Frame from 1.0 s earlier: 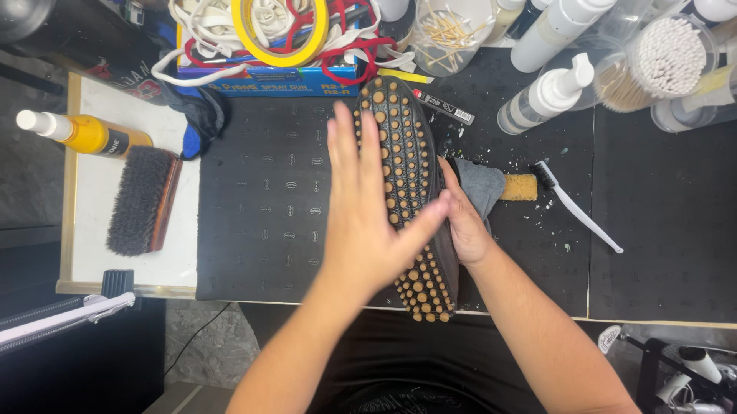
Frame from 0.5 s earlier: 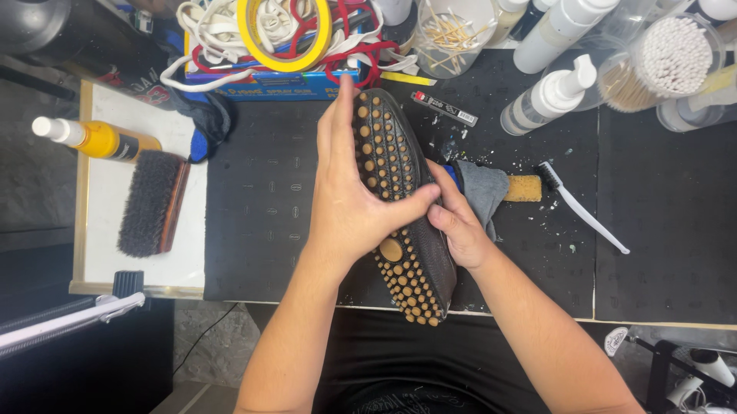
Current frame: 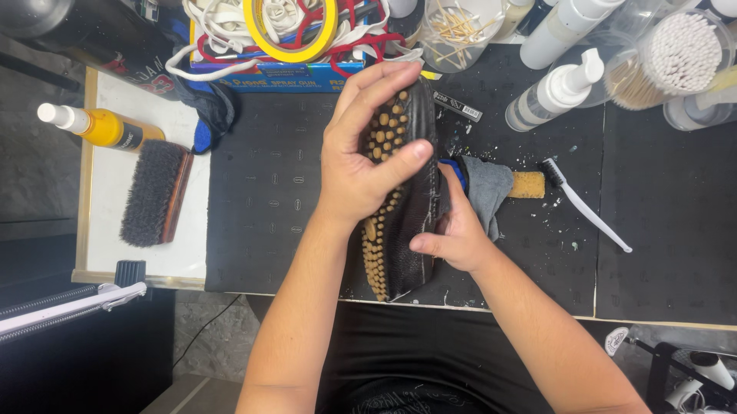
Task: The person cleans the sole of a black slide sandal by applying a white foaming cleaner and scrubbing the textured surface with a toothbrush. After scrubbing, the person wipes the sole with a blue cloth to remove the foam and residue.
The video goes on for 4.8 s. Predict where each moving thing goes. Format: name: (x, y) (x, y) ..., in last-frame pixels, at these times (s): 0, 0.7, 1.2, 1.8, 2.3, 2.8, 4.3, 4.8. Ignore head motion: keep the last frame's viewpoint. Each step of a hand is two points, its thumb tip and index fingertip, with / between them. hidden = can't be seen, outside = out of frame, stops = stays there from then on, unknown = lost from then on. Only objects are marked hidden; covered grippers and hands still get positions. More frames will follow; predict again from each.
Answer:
black leather loafer with studded sole and shoe tree: (403, 193) (401, 196) (404, 202) (410, 198) (387, 197) (374, 173) (362, 190) (350, 198)
left hand: (427, 153)/(408, 85) (427, 217)/(366, 105) (399, 107)/(397, 79) (436, 277)/(388, 206) (424, 179)/(396, 83) (363, 154)/(353, 54) (288, 172)/(265, 149) (280, 215)/(240, 186)
right hand: (413, 244)/(420, 163) (416, 237)/(428, 154) (413, 236)/(427, 157) (432, 227)/(438, 159) (432, 229)/(428, 151) (523, 198)/(585, 122) (481, 238)/(524, 176) (420, 217)/(432, 162)

